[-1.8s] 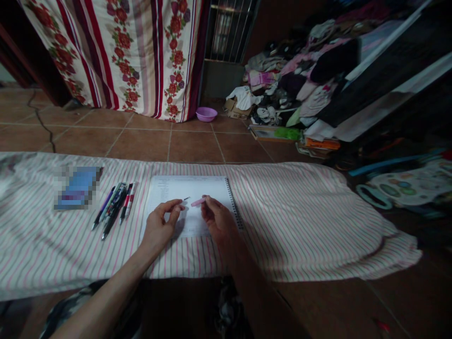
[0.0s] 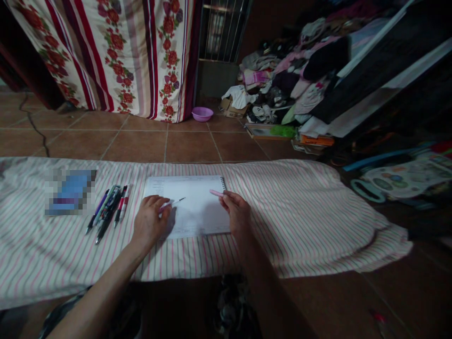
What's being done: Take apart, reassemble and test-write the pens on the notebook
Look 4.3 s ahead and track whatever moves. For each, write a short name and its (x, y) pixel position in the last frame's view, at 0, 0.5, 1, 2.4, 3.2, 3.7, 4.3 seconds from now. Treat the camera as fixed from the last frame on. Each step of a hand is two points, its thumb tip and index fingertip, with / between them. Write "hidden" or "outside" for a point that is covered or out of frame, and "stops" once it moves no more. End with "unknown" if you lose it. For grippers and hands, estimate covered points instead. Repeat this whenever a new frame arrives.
short pink pen section: (217, 193) (214, 196) (206, 199) hidden hidden hidden hidden
left hand: (169, 206)/(171, 202) (165, 210)/(166, 205) stops
right hand: (223, 195)/(225, 192) (221, 199)/(219, 196) (204, 199)/(200, 195) (191, 203)/(187, 202) (194, 204)/(191, 201) (193, 206)/(190, 203) (191, 208)/(191, 203)

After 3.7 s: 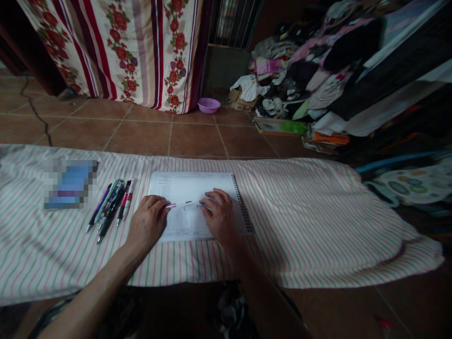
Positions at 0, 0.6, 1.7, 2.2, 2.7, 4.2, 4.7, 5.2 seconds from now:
pink pen barrel: (169, 206) (170, 206) (164, 210) (167, 213) (169, 216) (170, 216) (169, 214) (169, 211)
thin white ink refill: (181, 204) (182, 203) (174, 202) (178, 205) (183, 205) (196, 201) (200, 199) (204, 197)
left hand: (170, 207)/(171, 205) (171, 207)/(172, 205) (163, 211)/(165, 210) (168, 216)/(169, 213) (170, 217)/(172, 215) (170, 218)/(173, 215) (168, 216)/(172, 215) (164, 213)/(170, 212)
right hand: (202, 206)/(199, 203) (200, 208)/(200, 202) (175, 214)/(171, 214) (178, 206)/(175, 211) (183, 203)/(182, 209) (202, 193)/(202, 199) (206, 192)/(206, 197) (209, 191)/(209, 196)

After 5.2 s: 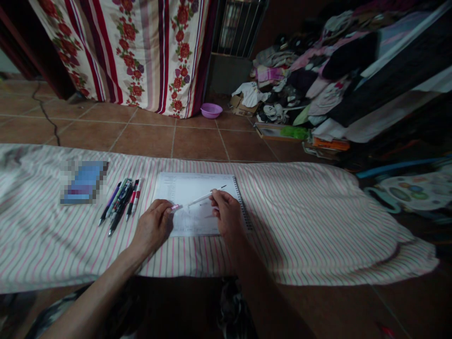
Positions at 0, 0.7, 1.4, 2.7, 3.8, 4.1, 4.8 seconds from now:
thin white ink refill: (207, 196) (209, 196) (214, 195) (205, 198) (215, 197) stops
left hand: (171, 209)/(175, 209) (174, 210)/(177, 210) (183, 205)/(184, 202) (189, 207)/(189, 206) (191, 205)/(190, 204) (189, 204)/(190, 202) (194, 203)/(191, 199)

